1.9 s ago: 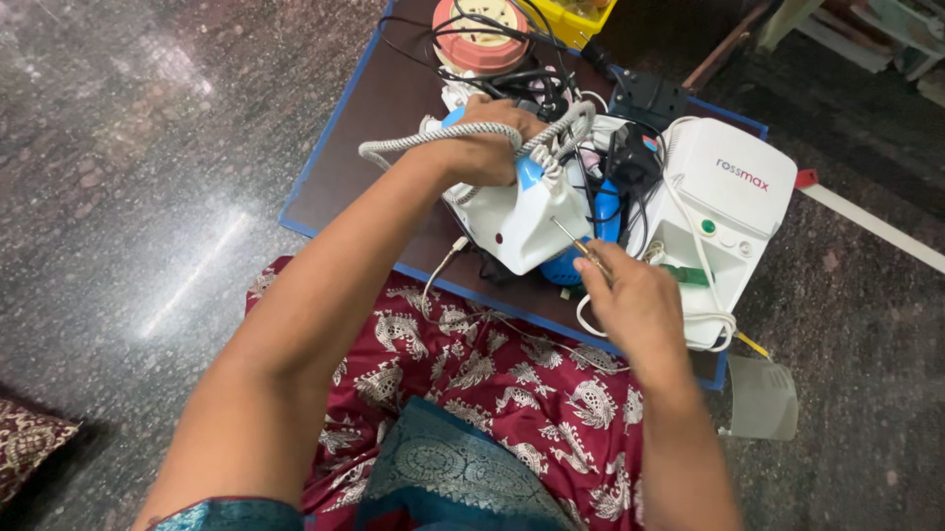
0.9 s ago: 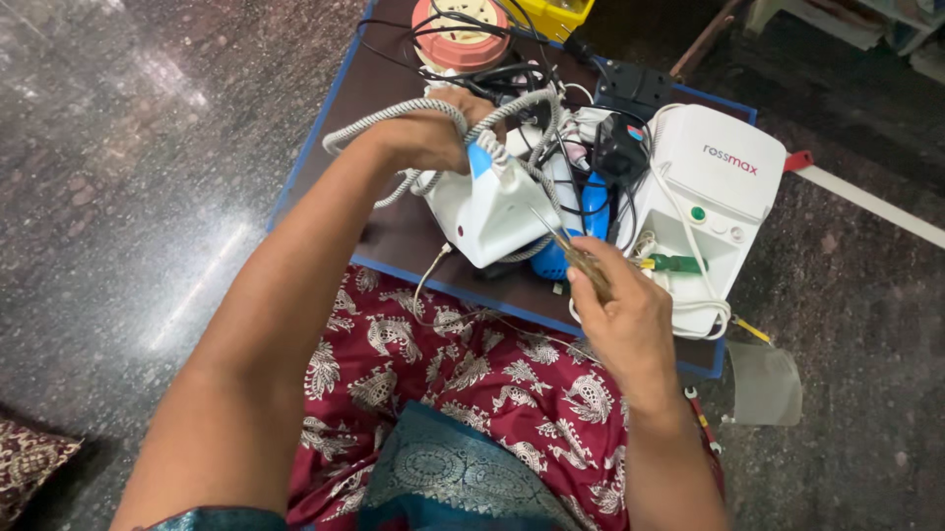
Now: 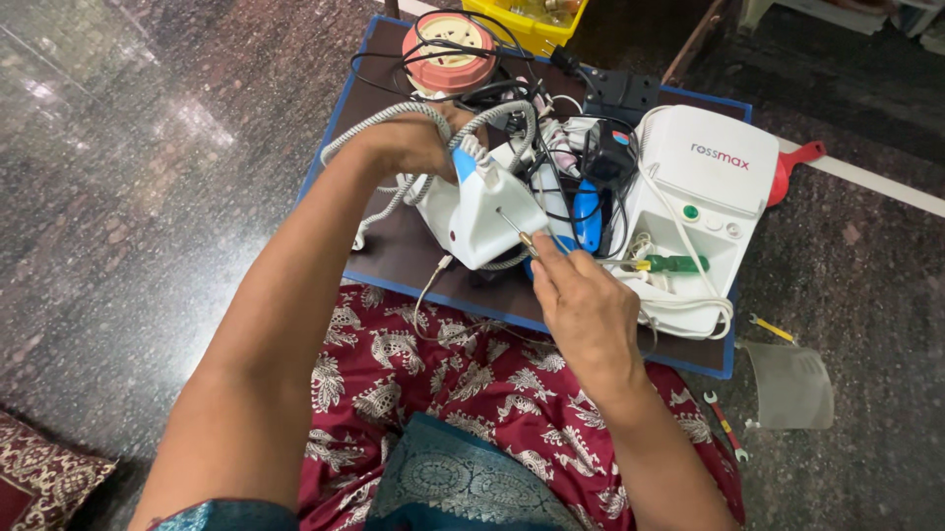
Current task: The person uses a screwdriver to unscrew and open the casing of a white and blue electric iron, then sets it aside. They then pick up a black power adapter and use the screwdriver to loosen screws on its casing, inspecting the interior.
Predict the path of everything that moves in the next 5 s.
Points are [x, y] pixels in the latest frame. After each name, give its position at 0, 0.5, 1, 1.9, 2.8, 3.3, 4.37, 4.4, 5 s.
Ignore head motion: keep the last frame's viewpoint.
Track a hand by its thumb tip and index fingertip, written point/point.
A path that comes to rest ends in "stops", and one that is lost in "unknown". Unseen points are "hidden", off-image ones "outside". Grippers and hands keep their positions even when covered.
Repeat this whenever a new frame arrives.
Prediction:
white and blue electric iron with braided cord: [472, 201] [474, 201] [475, 200] [479, 198] [479, 208] [471, 209] [377, 153] [379, 152] [388, 136]
amber-handled screwdriver: [532, 246] [530, 243] [531, 242] [533, 240] [536, 247] [542, 258] [576, 247] [575, 247] [568, 251]
left hand: [459, 187]/[475, 164] [464, 185]/[476, 166] [463, 185]/[480, 168] [472, 186]/[485, 161] [475, 186]/[477, 163] [468, 185]/[465, 166] [332, 139]/[350, 126] [334, 140]/[352, 128] [348, 156]/[356, 155]
right hand: [535, 268]/[537, 237] [535, 266]/[536, 235] [534, 265]/[537, 234] [530, 261]/[537, 229] [530, 242]/[536, 233] [542, 265]/[530, 272] [582, 258]/[565, 261] [581, 259]/[565, 262] [571, 263]/[559, 267]

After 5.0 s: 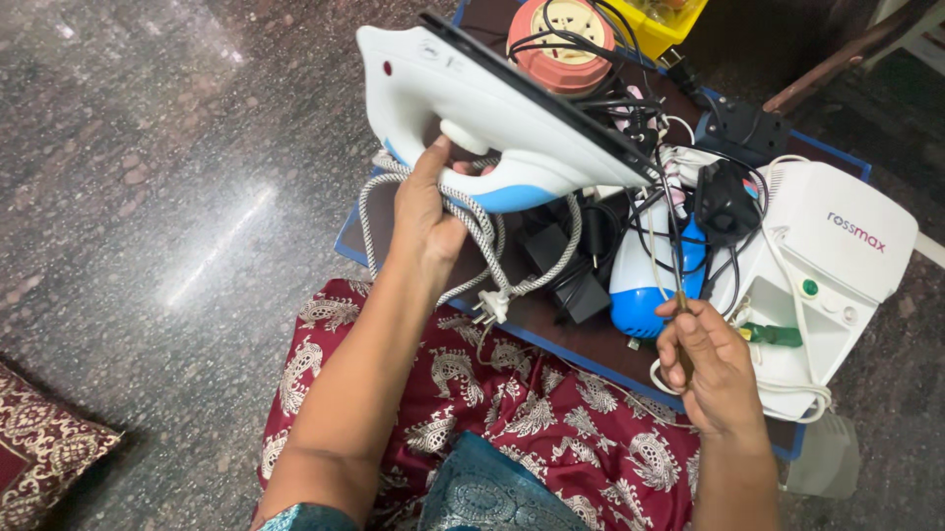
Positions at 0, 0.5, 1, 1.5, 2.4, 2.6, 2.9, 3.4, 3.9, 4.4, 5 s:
white and blue electric iron with braided cord: [495, 125] [511, 133] [491, 142] [517, 190] [565, 245] [563, 246] [555, 250] [545, 245] [518, 232] [491, 204] [444, 195]
amber-handled screwdriver: [682, 301] [681, 303] [675, 306] [694, 308] [631, 320] [622, 317] [595, 329] [613, 312] [590, 306] [557, 309] [573, 301]
left hand: [444, 142]/[451, 141] [473, 152]/[477, 156] [436, 146]/[440, 152] [437, 214]/[441, 203] [553, 260]/[557, 229] [553, 251]/[553, 227] [540, 257]/[545, 228] [532, 240]/[537, 195] [477, 180]/[461, 172] [473, 154]/[434, 113] [428, 136]/[405, 97]
right hand: [686, 316]/[665, 314] [686, 317]/[664, 313] [680, 319]/[658, 316] [691, 326]/[686, 302] [636, 346]/[647, 314] [636, 348]/[636, 317] [595, 344]/[589, 330] [611, 336]/[624, 306] [591, 334]/[602, 302] [571, 329]/[574, 298] [572, 316]/[581, 295]

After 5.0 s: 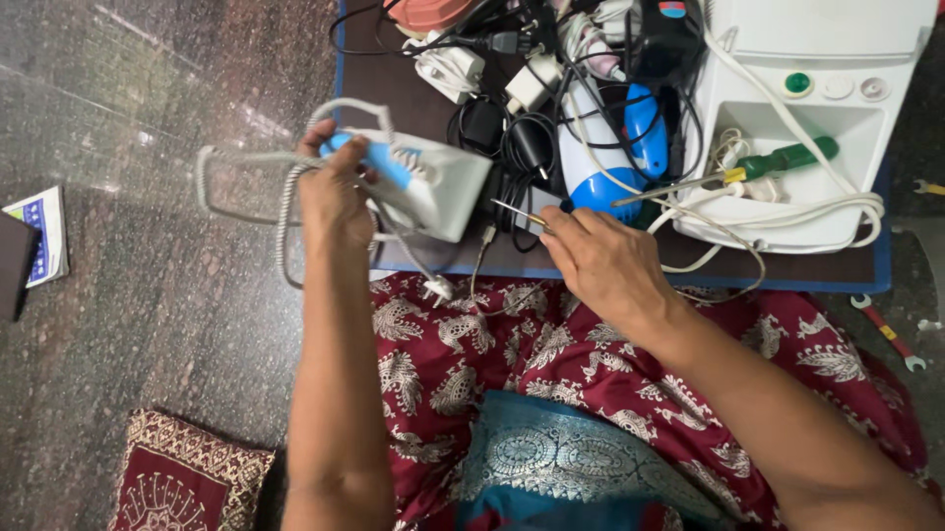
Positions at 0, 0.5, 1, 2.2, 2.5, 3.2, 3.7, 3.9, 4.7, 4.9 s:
amber-handled screwdriver: [537, 221] [527, 227] [496, 193] [483, 195] [485, 194] [484, 188] [485, 189] [494, 194] [495, 198] [498, 189]
left hand: [357, 140]/[327, 118] [376, 141]/[355, 115] [436, 215]/[437, 142] stops
right hand: [545, 237]/[544, 211] [544, 245]/[535, 211] [506, 203]/[498, 182] [479, 201]/[493, 197] [480, 205]/[491, 183] [485, 189]/[510, 190] [483, 186]/[510, 189] [493, 208]/[507, 178] [478, 219]/[501, 184] [500, 199]/[510, 177]

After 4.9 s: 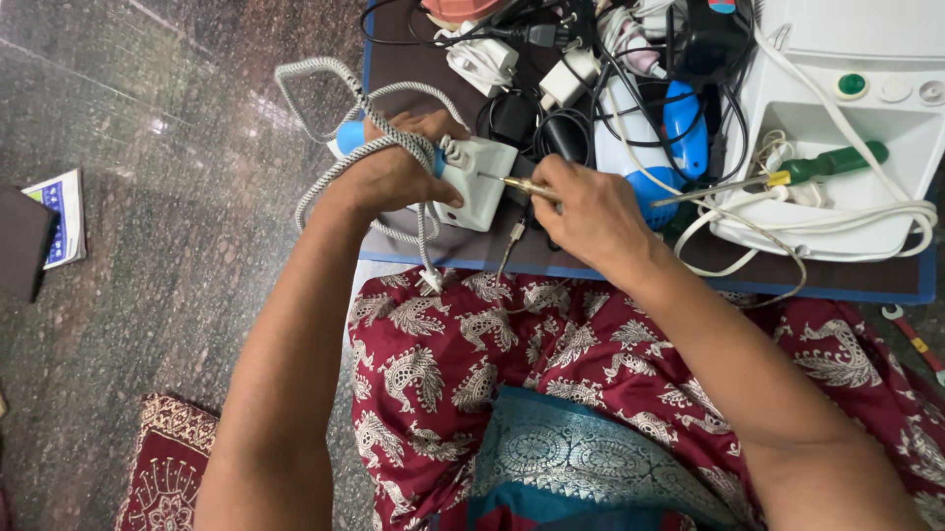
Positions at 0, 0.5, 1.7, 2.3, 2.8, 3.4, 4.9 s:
amber-handled screwdriver: [526, 186] [519, 191] [689, 122] [659, 148] stops
left hand: [457, 209]/[458, 142] [457, 210]/[458, 141] [468, 160]/[459, 112] [555, 333]/[530, 240] [369, 205]/[350, 200] [404, 207]/[412, 197] [431, 146]/[388, 128]
right hand: [525, 198]/[536, 177] [528, 183]/[552, 188] [700, 127]/[721, 111] [494, 349]/[482, 314] [687, 226]/[676, 218] outside outside/[930, 30]

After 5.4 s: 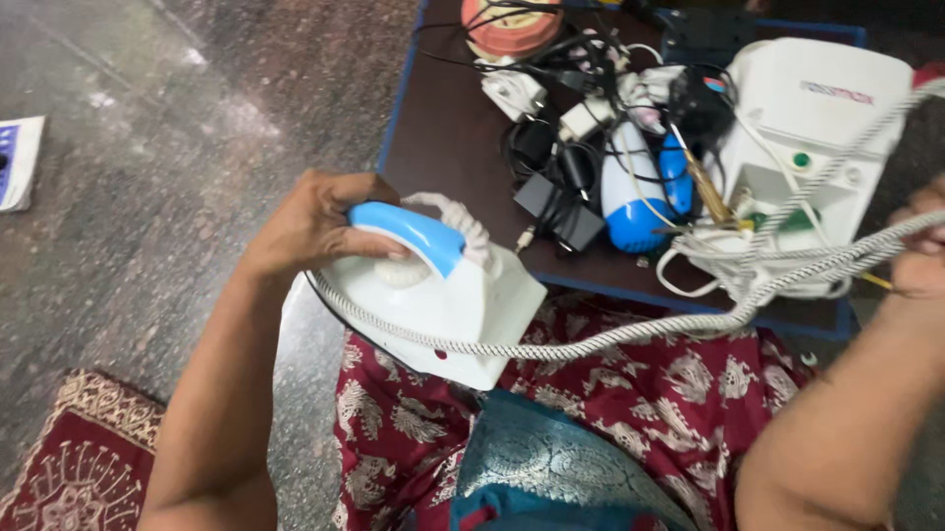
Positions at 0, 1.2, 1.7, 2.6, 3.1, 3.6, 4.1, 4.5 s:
white and blue electric iron with braided cord: [428, 292] [558, 182] [552, 118] [458, 243] [448, 96] [483, 247] [445, 146] [439, 134]
left hand: [400, 249]/[397, 209] [596, 158]/[567, 132] [486, 78]/[477, 71] [494, 209]/[480, 179] [416, 38]/[411, 47] [532, 221]/[541, 178] [414, 130]/[392, 121] [430, 150]/[408, 136]
right hand: outside/[930, 181] outside [652, 273]/[644, 277] outside [627, 364]/[619, 388] [643, 187]/[654, 174] [467, 189]/[478, 155] [472, 160]/[479, 133]

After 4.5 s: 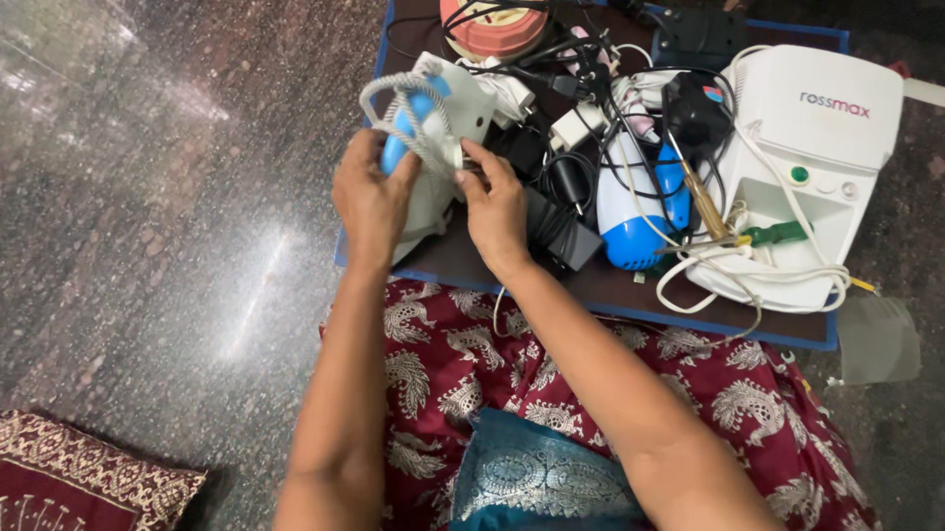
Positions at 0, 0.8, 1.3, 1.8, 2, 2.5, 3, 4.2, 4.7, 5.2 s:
white and blue electric iron with braided cord: [425, 148] [431, 167] [448, 159] [447, 156] [443, 156] [445, 155] [450, 155] [436, 158] stops
left hand: [411, 158]/[385, 143] [430, 173]/[392, 125] [443, 167]/[400, 155] [440, 166]/[406, 140] [438, 164]/[401, 129] [442, 164]/[414, 130] [446, 161]/[418, 128] [483, 203]/[458, 171] [477, 199]/[451, 177] [473, 202]/[446, 172]
right hand: [458, 168]/[464, 138] [450, 143]/[478, 94] [494, 170]/[507, 149] [486, 174]/[489, 148] [455, 202]/[487, 142] [492, 190]/[490, 145] [495, 177]/[486, 155] [476, 188]/[478, 142] [476, 186]/[482, 148] [476, 188]/[484, 152]

